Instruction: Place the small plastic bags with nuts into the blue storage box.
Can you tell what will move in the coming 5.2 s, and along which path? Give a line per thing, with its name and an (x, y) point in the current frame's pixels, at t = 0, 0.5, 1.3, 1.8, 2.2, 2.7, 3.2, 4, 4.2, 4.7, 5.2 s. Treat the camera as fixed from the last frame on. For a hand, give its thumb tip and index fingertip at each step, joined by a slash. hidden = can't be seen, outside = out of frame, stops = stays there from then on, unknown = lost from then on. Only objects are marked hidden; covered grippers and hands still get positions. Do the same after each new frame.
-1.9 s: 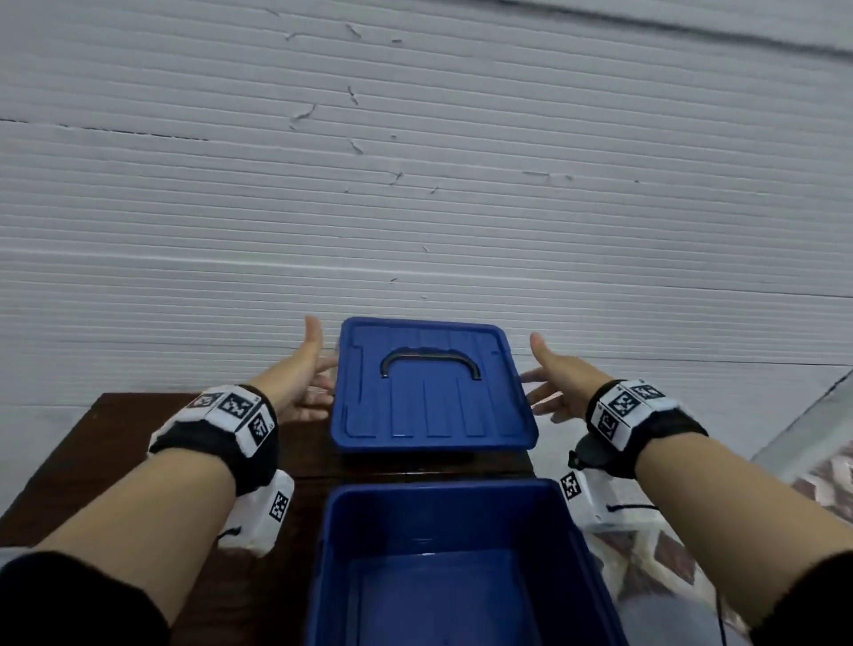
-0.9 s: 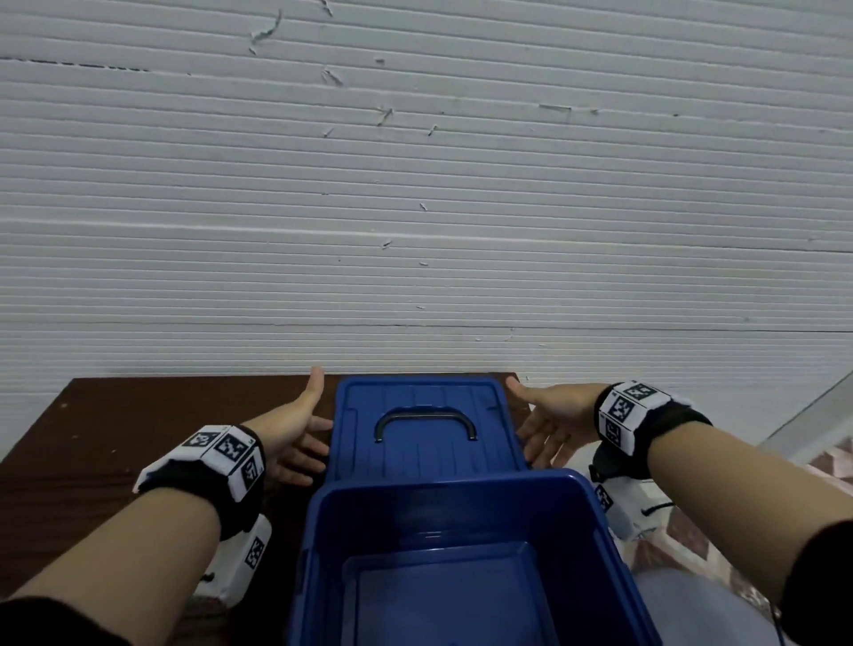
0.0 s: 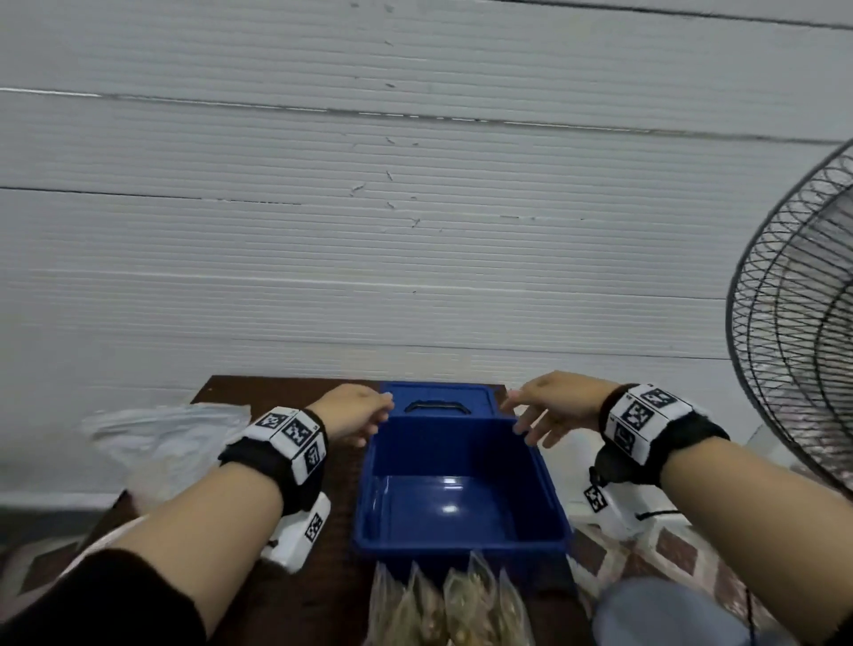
small zip bag of nuts: hidden (474, 631) (465, 614) (438, 539) (430, 542) (437, 558) (468, 486) (477, 473) (478, 468) (472, 463) (476, 513)
left hand: (391, 398)/(394, 415) (435, 550)/(433, 548) (432, 529)/(449, 547) (424, 489)/(424, 499) (431, 492)/(431, 497) (433, 503)/(433, 508) (384, 437)/(387, 440) (384, 442)/(366, 415) (385, 440)/(367, 414) (385, 439)/(365, 414) (391, 468)/(388, 448)
right hand: (507, 398)/(505, 419) (488, 588)/(498, 601) (484, 561)/(478, 573) (475, 498)/(465, 485) (453, 503)/(453, 494) (452, 507)/(453, 510) (484, 443)/(482, 451) (498, 446)/(490, 453) (501, 444)/(500, 440) (483, 446)/(491, 447) (465, 565)/(463, 556)

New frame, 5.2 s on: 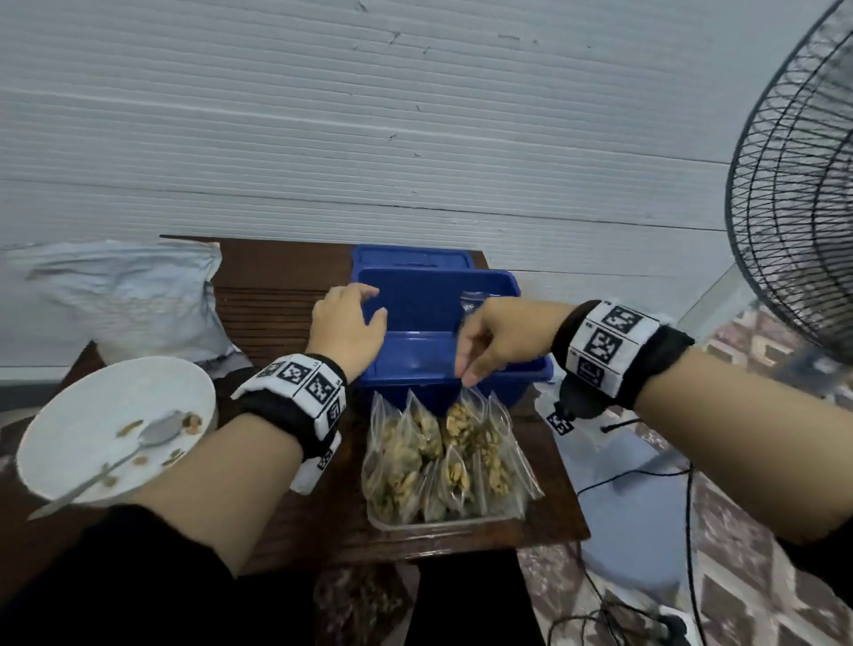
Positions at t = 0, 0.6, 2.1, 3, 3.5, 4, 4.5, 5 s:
small zip bag of nuts: (454, 478) (458, 480) (434, 354) (444, 359) (449, 332) (483, 324) (474, 326) (471, 323)
left hand: (381, 311)/(375, 294) (394, 340)/(396, 331) (428, 326)/(431, 314) (438, 323)/(424, 306) (409, 299)/(395, 294) (362, 301)/(344, 288) (372, 301)/(347, 280) (372, 300)/(351, 281)
right hand: (460, 387)/(458, 380) (453, 456)/(449, 456) (454, 331)/(459, 336) (446, 323)/(451, 323) (457, 306)/(457, 307) (491, 309)/(488, 309) (486, 310)/(485, 314) (476, 297)/(480, 293)

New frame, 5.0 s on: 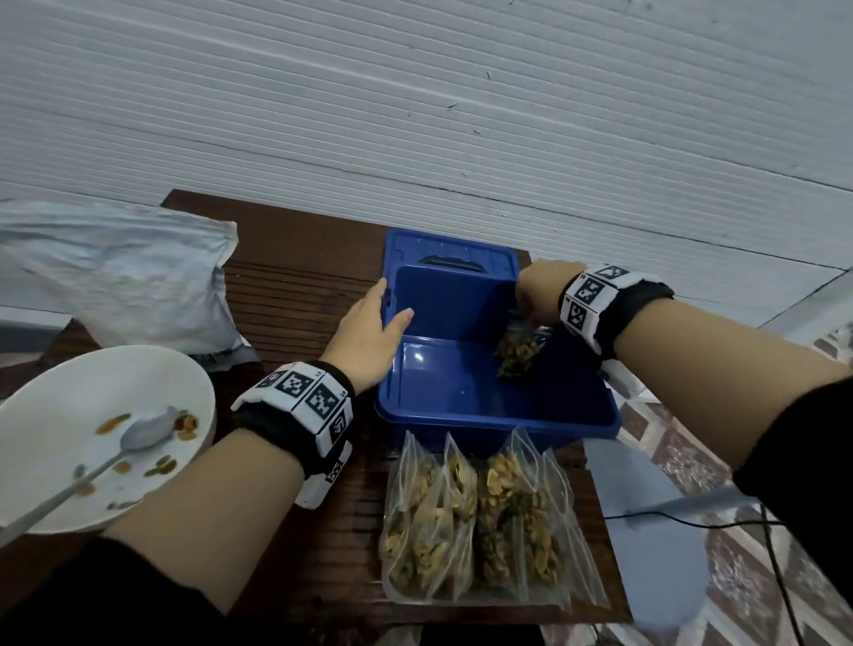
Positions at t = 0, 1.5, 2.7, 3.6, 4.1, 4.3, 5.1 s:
small zip bag of nuts: hidden outside outside (651, 643) (624, 400) (572, 377) (520, 369)
left hand: (411, 310)/(386, 281) (577, 566)/(574, 540) (584, 534)/(586, 534) (569, 477)/(560, 453) (388, 326)/(377, 305) (400, 316)/(378, 295) (410, 320)/(385, 292)
right hand: (529, 317)/(532, 312) (561, 567)/(555, 569) (597, 538)/(626, 533) (613, 524)/(627, 549) (632, 340)/(625, 344) (581, 339)/(573, 339) (541, 352)/(536, 330)

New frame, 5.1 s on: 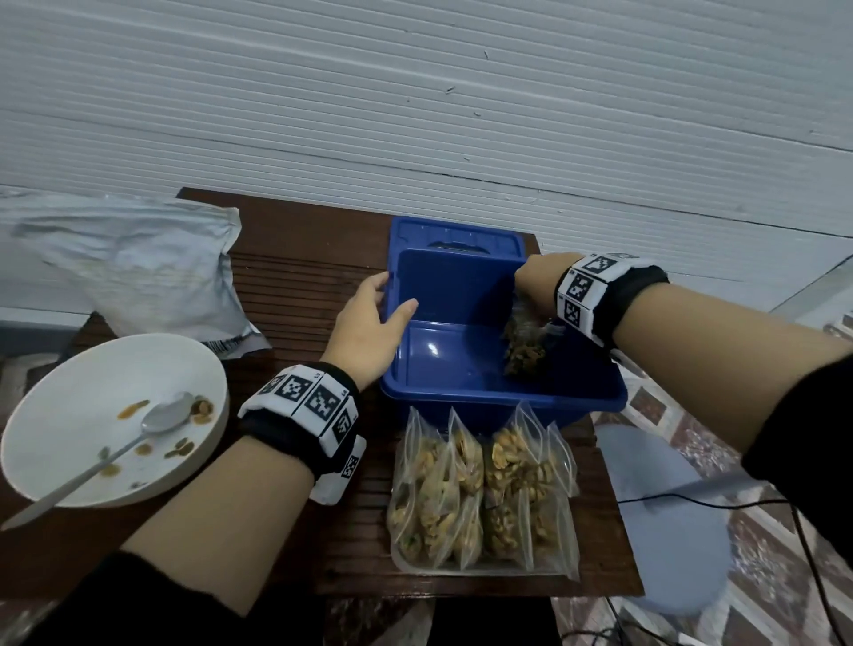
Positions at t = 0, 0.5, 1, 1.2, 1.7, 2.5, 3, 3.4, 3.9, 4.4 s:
small zip bag of nuts: (525, 346) (544, 362) (592, 420) stops
small zip bag of nuts: (556, 459) (556, 459) (542, 474) (543, 489) (565, 461) (555, 458) (550, 460) (548, 454) (547, 457) (554, 449)
left hand: (413, 300)/(388, 275) (419, 302)/(393, 276) (484, 372)/(473, 343) (505, 409)/(498, 381) (563, 452)/(566, 466) (586, 455)/(584, 466) (590, 455)/(582, 471) (577, 451)/(570, 457) (566, 443)/(571, 458) (572, 439)/(567, 416)
right hand: (546, 331)/(541, 309) (524, 333)/(541, 336) (548, 461)/(573, 466) (540, 481)/(583, 488) (577, 446)/(569, 446) (581, 442)/(599, 409) (575, 447)/(590, 405) (587, 447)/(613, 414) (582, 446)/(610, 412) (582, 436)/(574, 419)

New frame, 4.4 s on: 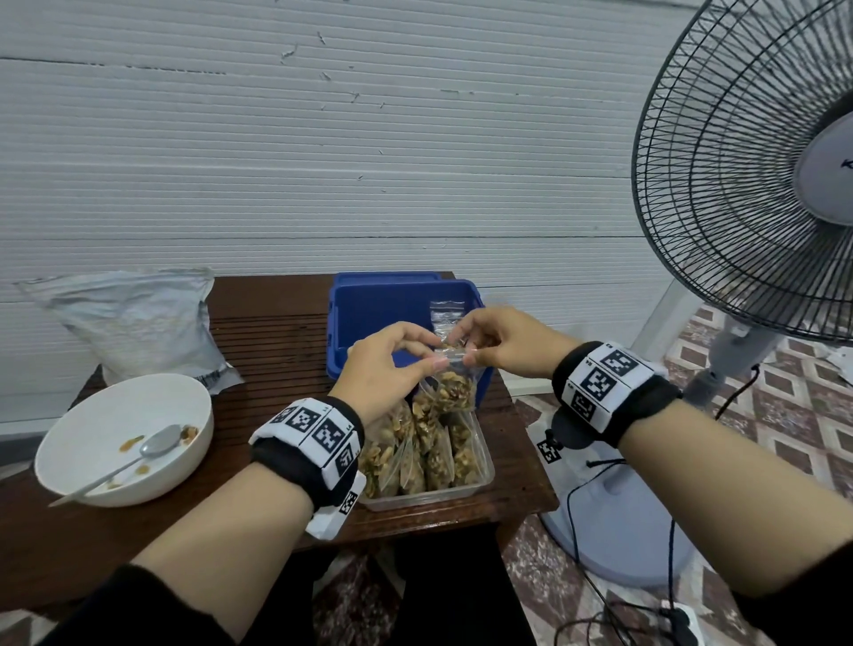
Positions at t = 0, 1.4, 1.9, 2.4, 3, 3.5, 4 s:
small zip bag of nuts: (453, 384) (448, 349) (448, 345) hidden hidden hidden hidden
small zip bag of nuts: (432, 405) (432, 405) (432, 405) (429, 406) (435, 402) (432, 387) (436, 380)
left hand: (447, 358)/(440, 343) (349, 327)/(338, 297) (345, 319)/(333, 302) (369, 331)/(368, 322) (428, 374)/(422, 379) (424, 365)/(411, 372) (431, 361)/(422, 365)
right hand: (462, 363)/(451, 350) (449, 321)/(453, 321) (435, 321)/(443, 321) (412, 371)/(448, 379) (432, 383)/(436, 382) (444, 373)/(444, 358) (434, 363)/(438, 362)

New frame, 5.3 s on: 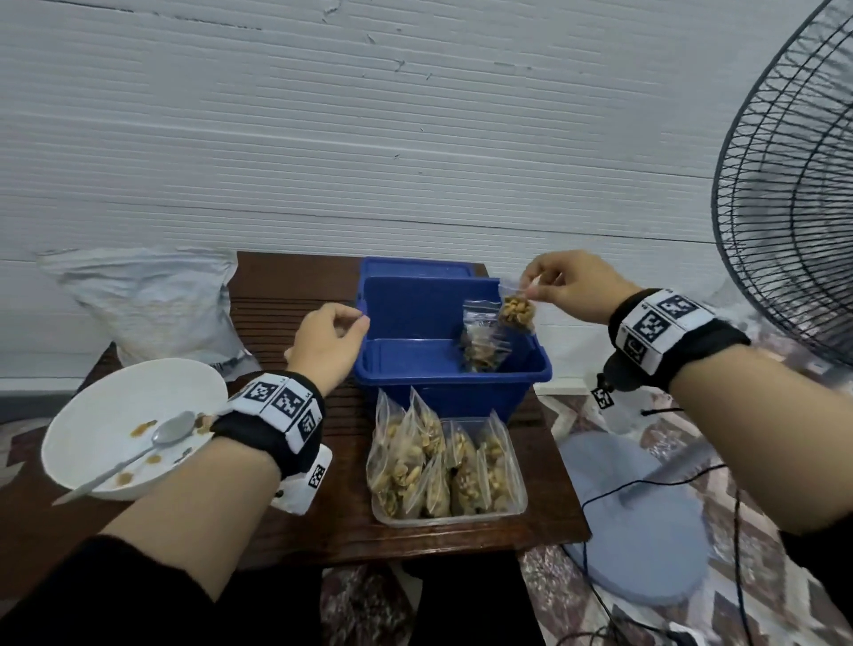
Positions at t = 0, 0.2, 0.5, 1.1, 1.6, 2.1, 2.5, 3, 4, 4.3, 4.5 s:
small zip bag of nuts: (516, 308) (492, 346) (486, 354) (479, 354) (483, 364) (483, 364) (483, 364) (483, 364) hidden hidden hidden
small zip bag of nuts: (425, 426) (425, 426) (425, 426) (425, 426) (425, 426) (413, 434) (399, 392) (412, 358) (422, 379) (423, 382) (426, 385)
left hand: (365, 317)/(362, 323) (378, 314)/(364, 305) (386, 323)/(366, 293) (386, 319)/(364, 293) (371, 316)/(364, 305) (380, 349)/(382, 341) (376, 332)/(394, 360) (396, 342)/(396, 353) (418, 345)/(418, 352) (427, 351)/(426, 356) (433, 354)/(434, 358)
right hand: (521, 294)/(521, 294) (504, 332)/(504, 331) (507, 347)/(498, 348) (496, 349)/(493, 349) (441, 361)/(435, 353) (412, 429)/(397, 431) (409, 370)/(409, 373) (438, 343)/(440, 346) (446, 355)/(447, 364) stops

